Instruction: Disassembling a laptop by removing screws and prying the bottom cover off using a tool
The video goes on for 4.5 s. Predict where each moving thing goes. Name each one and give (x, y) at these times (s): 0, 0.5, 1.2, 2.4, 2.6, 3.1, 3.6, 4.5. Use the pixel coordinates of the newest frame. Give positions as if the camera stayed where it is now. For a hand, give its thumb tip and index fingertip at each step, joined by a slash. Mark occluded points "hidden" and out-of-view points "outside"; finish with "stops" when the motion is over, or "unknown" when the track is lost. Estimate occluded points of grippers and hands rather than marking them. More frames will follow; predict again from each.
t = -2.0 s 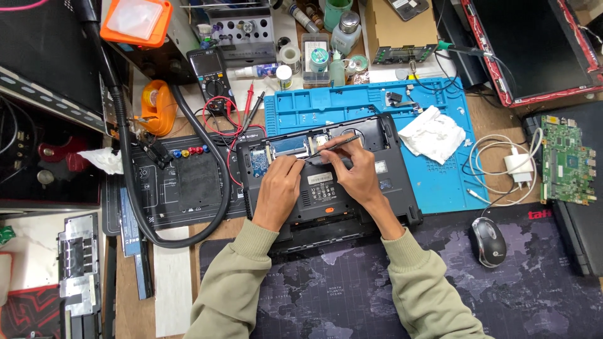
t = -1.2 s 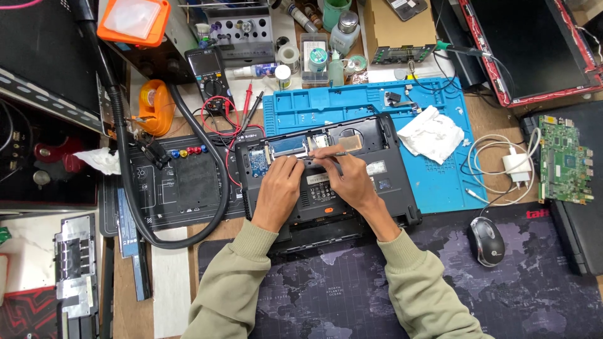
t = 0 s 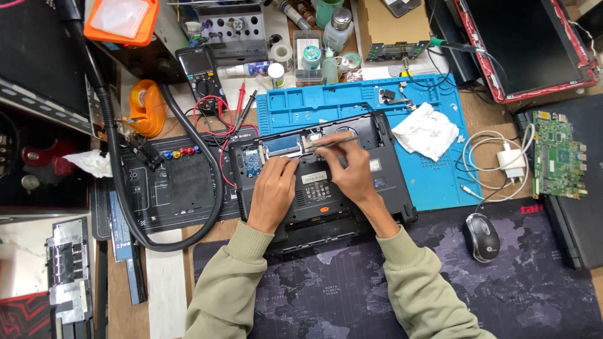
metal tweezers: (332, 144) (364, 125) (356, 126) stops
left hand: (290, 171)/(297, 161) (291, 173)/(301, 155) (295, 171)/(307, 156) (296, 168)/(312, 159) (297, 166)/(312, 159) (302, 164)/(313, 159) (307, 163)/(313, 161) (311, 155)/(307, 150)
right hand: (319, 146)/(319, 143) (355, 124)/(358, 121) (344, 129)/(346, 126) stops

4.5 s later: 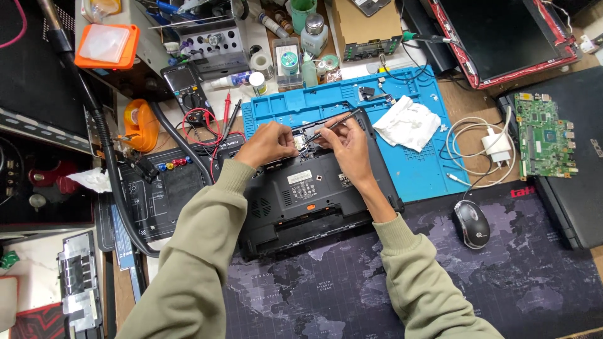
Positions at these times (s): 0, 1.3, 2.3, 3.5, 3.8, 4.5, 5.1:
left hand: (296, 155)/(291, 151) (296, 155)/(292, 151) (287, 183)/(297, 161) (292, 169)/(298, 155) (292, 173)/(299, 158) (289, 173)/(299, 157) (300, 141)/(302, 139)

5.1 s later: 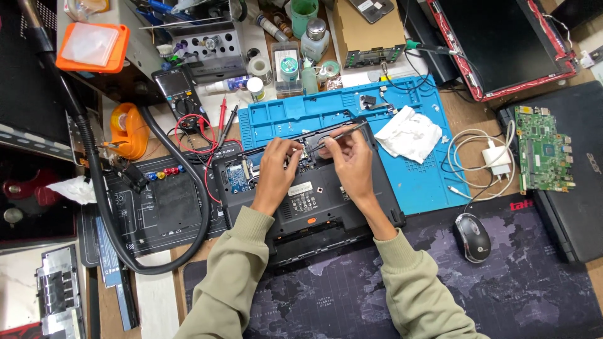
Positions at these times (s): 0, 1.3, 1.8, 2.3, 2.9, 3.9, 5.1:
left hand: (301, 152)/(303, 149) (300, 153)/(304, 148) (302, 156)/(306, 155) (299, 156)/(305, 156) (295, 147)/(299, 140) (306, 144)/(312, 134) (307, 152)/(305, 144)

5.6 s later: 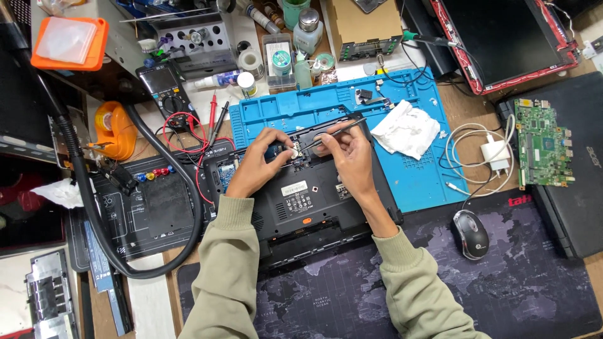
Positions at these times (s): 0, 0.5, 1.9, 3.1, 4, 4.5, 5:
left hand: (292, 154)/(292, 145) (299, 155)/(301, 150) (292, 151)/(298, 131) (299, 157)/(294, 138) (295, 152)/(298, 144) (290, 145)/(297, 142) (297, 142)/(293, 130)

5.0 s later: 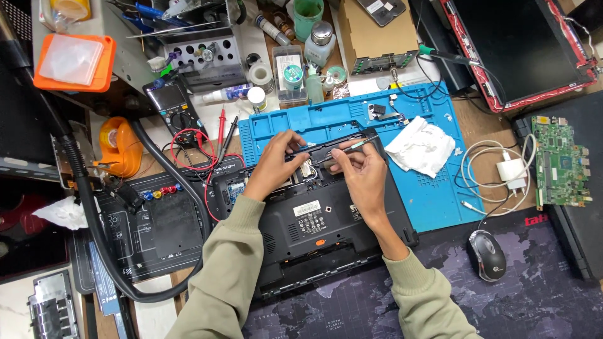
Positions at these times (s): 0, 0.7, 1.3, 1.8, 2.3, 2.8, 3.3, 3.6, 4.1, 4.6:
left hand: (308, 160)/(303, 147) (307, 162)/(307, 148) (308, 165)/(308, 149) (309, 164)/(311, 149) (305, 166)/(311, 161) (307, 165)/(305, 165) (313, 171)/(310, 172) (307, 166)/(310, 168) (310, 169)/(314, 167) (308, 174)/(314, 169)

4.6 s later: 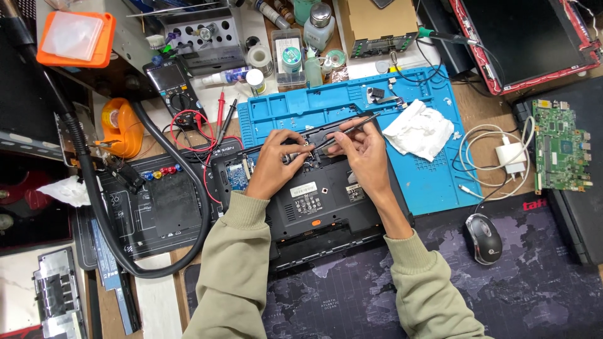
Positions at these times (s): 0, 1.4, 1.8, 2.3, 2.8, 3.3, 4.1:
metal tweezers: (345, 132) (347, 134) (347, 135) (344, 137) (340, 142) (334, 148) (347, 129)
left hand: (306, 156)/(312, 151) (306, 146)/(312, 128) stops
right hand: (338, 134)/(340, 127) (337, 136)/(340, 131) (337, 134)/(340, 130) (333, 138)/(336, 134) (329, 145)/(331, 144) (323, 149)/(325, 145) (339, 131)/(343, 123)

